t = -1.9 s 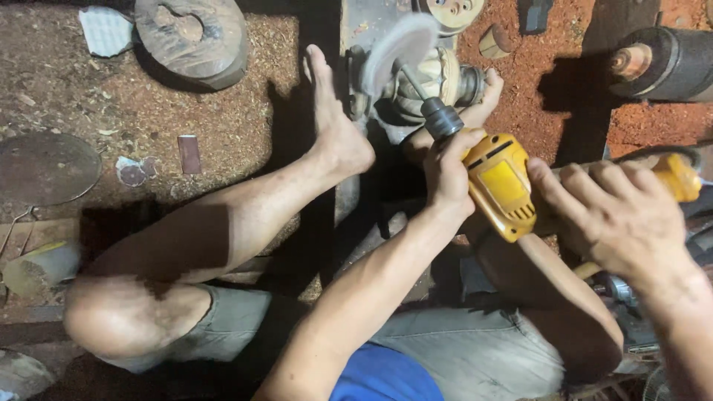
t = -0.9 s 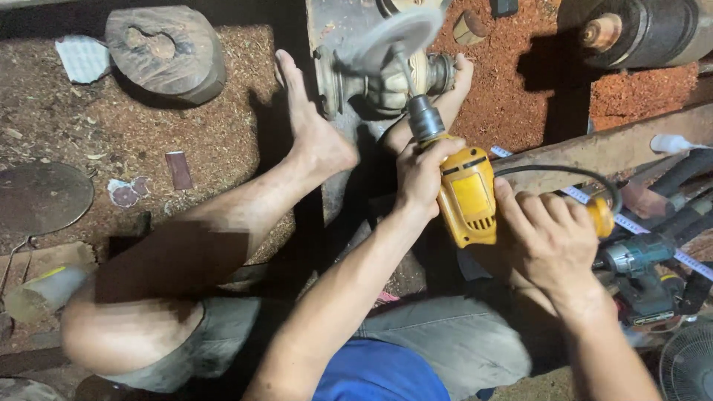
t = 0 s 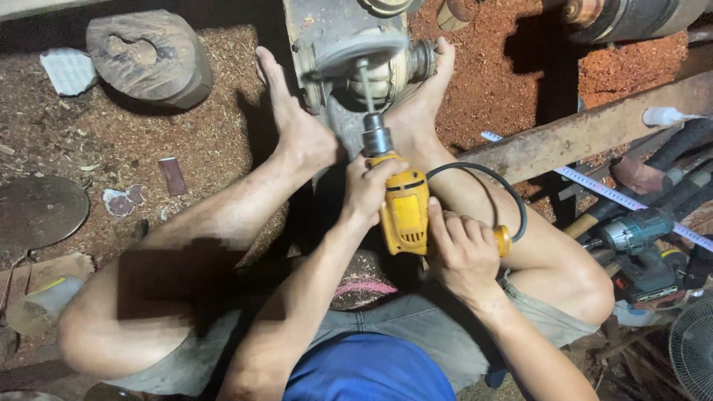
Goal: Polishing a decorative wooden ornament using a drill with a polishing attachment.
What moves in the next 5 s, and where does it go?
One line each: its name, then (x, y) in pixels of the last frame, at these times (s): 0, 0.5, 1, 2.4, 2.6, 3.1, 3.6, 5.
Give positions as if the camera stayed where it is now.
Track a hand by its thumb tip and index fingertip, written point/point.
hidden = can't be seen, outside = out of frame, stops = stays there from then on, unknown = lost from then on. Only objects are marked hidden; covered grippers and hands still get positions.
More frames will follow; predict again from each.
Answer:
yellow drill with polishing disc: (405, 200) (405, 202) (418, 191) (403, 211) (395, 219) (321, 263) (357, 246) (400, 192)
left hand: (401, 164)/(396, 158) (404, 163)/(400, 160) (405, 170)/(413, 162) (399, 183)/(401, 180) (391, 189)/(390, 183) (324, 245)/(318, 222) (346, 211)/(344, 200) (399, 153)/(396, 151)
right hand: (439, 237)/(435, 198) (437, 241)/(436, 199) (476, 229)/(455, 184) (435, 251)/(431, 208) (419, 266)/(421, 218) (394, 116)/(398, 30) unknown

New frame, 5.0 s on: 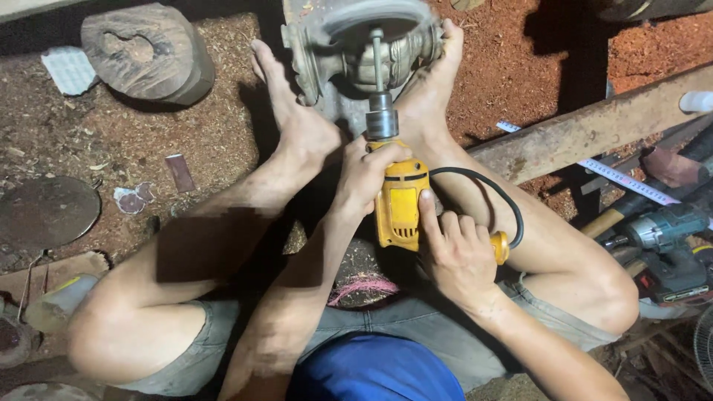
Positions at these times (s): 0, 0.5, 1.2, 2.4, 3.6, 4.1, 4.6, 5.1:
yellow drill with polishing disc: (402, 192) (430, 172) (434, 144) (470, 127) (398, 244) (274, 320) (283, 293) (301, 303)
carved wooden ornament: (373, 58) (373, 58) (373, 58) (373, 58) (373, 58) (373, 48) (395, 84) (377, 98)
left hand: (401, 149)/(399, 147) (412, 133)/(423, 132) (414, 97)/(418, 97) (427, 100)/(433, 90) (365, 216)/(364, 205) (279, 239)/(273, 225) (263, 264)/(256, 249) (289, 260)/(289, 246)
right hand: (426, 242)/(426, 191) (499, 215)/(458, 164) (495, 181)/(463, 135) (550, 123)/(486, 116) (461, 272)/(420, 228) (432, 74)/outside (428, 119)/(442, 30) (398, 97)/(394, 32)

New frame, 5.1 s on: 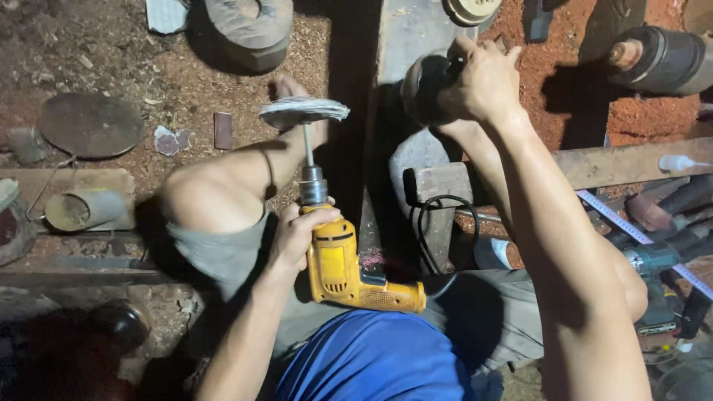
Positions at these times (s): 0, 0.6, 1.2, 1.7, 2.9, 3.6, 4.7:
yellow drill with polishing disc: (332, 256) (413, 189) (447, 190) (466, 201) (412, 234) (391, 214) (428, 227)
carved wooden ornament: (435, 89) (442, 113) stops
left hand: (331, 211)/(330, 202) (401, 148)/(407, 155) (429, 157)/(435, 159) (451, 170)/(448, 170) (404, 209)/(418, 209) (383, 179)/(394, 181) (414, 181)/(424, 189)
right hand: (447, 96)/(457, 44) (461, 218)/(435, 174) (474, 239)/(473, 176) (487, 248)/(492, 209) (455, 258)/(486, 188) (459, 170)/(469, 94) (424, 285)/(450, 227)

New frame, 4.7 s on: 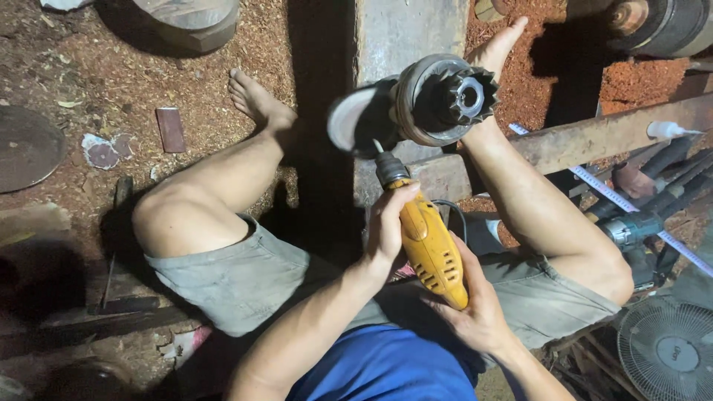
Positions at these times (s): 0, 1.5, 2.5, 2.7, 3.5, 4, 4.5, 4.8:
yellow drill with polishing disc: (424, 234) (379, 204) (382, 261) (460, 220) (406, 234) (433, 263) (489, 250) (472, 255)
left hand: (408, 185)/(417, 191) (370, 156)/(387, 165) (398, 214)/(398, 200) (468, 171)/(456, 158) (409, 180)/(409, 162) (437, 249)/(429, 208) (498, 214)/(497, 191) (468, 220)/(470, 195)
right hand: (423, 297)/(449, 234) (382, 271)/(418, 205) (408, 284)/(393, 241) (472, 255)/(488, 208) (436, 264)/(435, 208) (447, 300)/(457, 248) (494, 291)/(538, 238) (487, 308)/(517, 242)

